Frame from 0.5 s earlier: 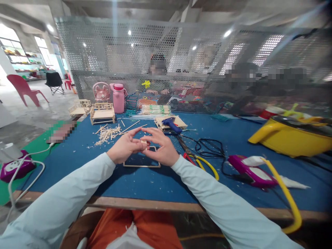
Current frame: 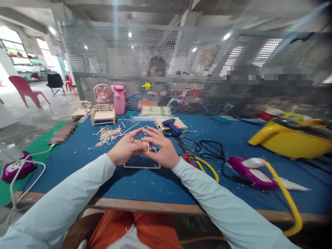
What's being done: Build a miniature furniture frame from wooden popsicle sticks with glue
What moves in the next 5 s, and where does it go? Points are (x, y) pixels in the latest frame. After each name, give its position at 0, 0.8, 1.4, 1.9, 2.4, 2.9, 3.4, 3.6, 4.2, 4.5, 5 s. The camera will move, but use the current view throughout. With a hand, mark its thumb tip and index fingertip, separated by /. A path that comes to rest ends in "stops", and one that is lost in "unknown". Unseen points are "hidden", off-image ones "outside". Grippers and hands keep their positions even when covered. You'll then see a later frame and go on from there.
small bunch of short wooden sticks: (145, 145) (145, 143) (140, 139) (139, 138) (141, 138) (141, 138) (139, 139) (139, 140) (141, 143) (142, 143) (142, 140)
scissors with red and yellow handles: (190, 156) (190, 156) (190, 156) (190, 156) (193, 163) (169, 142) (156, 139) (157, 144) (154, 144) (154, 144) (157, 144)
left hand: (149, 143)/(146, 129) (150, 146)/(150, 146) (147, 143)/(146, 141) (145, 141)/(144, 139) (146, 142)/(146, 140) (147, 142)/(145, 140) (145, 143)/(144, 142) (145, 144)/(144, 144) (145, 146)/(148, 143) (146, 146)/(149, 144) (148, 144)/(146, 142)
right hand: (143, 150)/(140, 140) (142, 150)/(143, 131) (155, 142)/(153, 127) (171, 149)/(172, 149) (204, 171)/(196, 157) (179, 149)/(173, 137) (160, 142)/(154, 135) (162, 144)/(153, 138) (162, 147)/(153, 138) (161, 146)/(152, 139) (163, 145)/(156, 138)

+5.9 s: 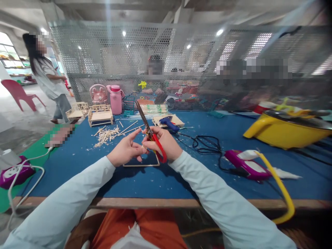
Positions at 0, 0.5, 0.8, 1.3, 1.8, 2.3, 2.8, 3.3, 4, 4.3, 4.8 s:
scissors with red and yellow handles: (151, 134) (151, 134) (151, 135) (151, 135) (150, 138) (157, 135) (150, 145) (151, 140) stops
left hand: (150, 151)/(141, 129) (148, 151)/(141, 129) (148, 150)/(141, 130) (148, 152)/(142, 132) (145, 153)/(146, 137) (147, 147)/(142, 132) (147, 147)/(148, 142) (144, 138)/(144, 132) (146, 143)/(141, 131) (144, 141)/(134, 129) (145, 142)/(135, 128)
right hand: (143, 145)/(143, 134) (143, 148)/(144, 135) (144, 146)/(144, 134) (143, 148)/(144, 136) (144, 152)/(144, 140) (145, 145)/(147, 132) (141, 152)/(141, 142) (140, 151)/(145, 136) (140, 155)/(143, 138) (141, 153)/(143, 136) (141, 152)/(143, 136)

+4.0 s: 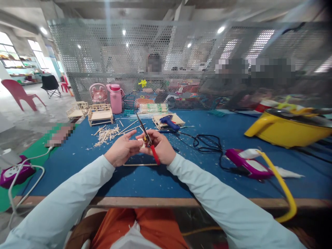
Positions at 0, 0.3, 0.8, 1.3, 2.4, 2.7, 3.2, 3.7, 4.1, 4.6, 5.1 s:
small bunch of short wooden sticks: (142, 144) (140, 144) (143, 142) (142, 142) (139, 138) (140, 135) (144, 148) (143, 143) (142, 140) stops
scissors with red and yellow handles: (149, 140) (150, 138) (150, 138) (158, 132) (150, 135) (152, 134) (152, 138) (146, 155) (158, 132) (150, 143) (151, 144)
left hand: (146, 142)/(141, 130) (144, 140)/(134, 127) (145, 141)/(135, 127) (145, 140)/(133, 122) (140, 135)/(132, 125) (139, 133)/(133, 125) (144, 141)/(142, 133) (151, 167)/(152, 164) (149, 144)/(148, 137) (148, 142)/(147, 140) (151, 143)/(148, 145)
right hand: (140, 154)/(143, 137) (141, 152)/(143, 134) (141, 151)/(144, 135) (151, 135)/(151, 130) (136, 142)/(143, 134) (138, 138)/(144, 133) (145, 149)/(145, 141) (147, 165)/(141, 154) (148, 140)/(149, 131) (144, 146)/(143, 139) (145, 145)/(145, 140)

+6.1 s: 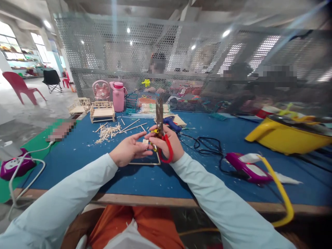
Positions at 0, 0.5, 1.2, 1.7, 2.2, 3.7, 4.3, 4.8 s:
small bunch of short wooden sticks: (146, 142) (145, 146) (145, 146) (143, 147) (139, 138) (136, 141) (137, 145) (137, 145)
scissors with red and yellow handles: (160, 133) (159, 135) (156, 135) (154, 138) (165, 128) (164, 139) (161, 140) (161, 140)
left hand: (150, 146)/(146, 133) (151, 147)/(150, 134) (154, 150)/(150, 132) (154, 155)/(149, 134) (147, 139)/(143, 130) (139, 140)/(138, 133) (142, 142)/(144, 138) (141, 142)/(143, 139)
right hand: (149, 140)/(151, 131) (151, 145)/(148, 135) (145, 147)/(148, 135) (145, 149)/(146, 137) (152, 130)/(156, 125) (144, 142)/(154, 133) stops

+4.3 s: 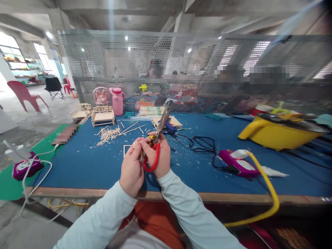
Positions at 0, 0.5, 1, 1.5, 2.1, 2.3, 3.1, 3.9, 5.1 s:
small bunch of short wooden sticks: (135, 145) (135, 145) (136, 145) (134, 145) (145, 157) (148, 160) (145, 142) (143, 144) (144, 146)
scissors with red and yellow handles: (156, 139) (156, 139) (158, 140) (176, 155) (178, 156) stops
left hand: (140, 142)/(141, 139) (139, 143)/(141, 139) (140, 142)/(145, 139) (134, 142)/(137, 140) (146, 153)/(150, 155) (149, 157)/(154, 160) (150, 142)/(152, 145) (150, 146)/(150, 149) (148, 145)/(139, 133)
right hand: (141, 141)/(150, 134) (141, 141)/(150, 134) (141, 142)/(151, 136) (170, 160)/(174, 153) (165, 168)/(158, 145) (147, 172)/(139, 151) (144, 154)/(140, 136) (144, 154)/(140, 139) (143, 152)/(138, 141)

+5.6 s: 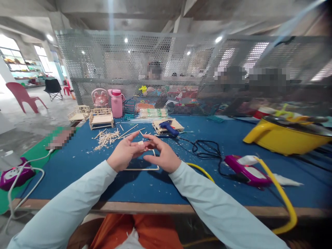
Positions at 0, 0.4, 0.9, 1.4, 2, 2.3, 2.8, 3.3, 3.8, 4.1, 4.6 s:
small bunch of short wooden sticks: (142, 144) (142, 145) (142, 146) (143, 146) (140, 142) (137, 141) (136, 152) (135, 153) (138, 152) stops
left hand: (147, 145)/(139, 132) (146, 147)/(140, 134) (146, 147)/(141, 134) (147, 146)/(140, 133) (143, 140)/(143, 135) (139, 140)/(138, 135) (141, 150)/(137, 146) (138, 151)/(135, 147) (129, 154)/(129, 144) (137, 156)/(137, 149) (139, 161)/(137, 147)
right hand: (144, 158)/(141, 137) (145, 152)/(142, 141) (144, 152)/(140, 143) (154, 155)/(140, 145) (145, 146)/(147, 150) (148, 146)/(148, 150) (138, 155)/(141, 164) stops

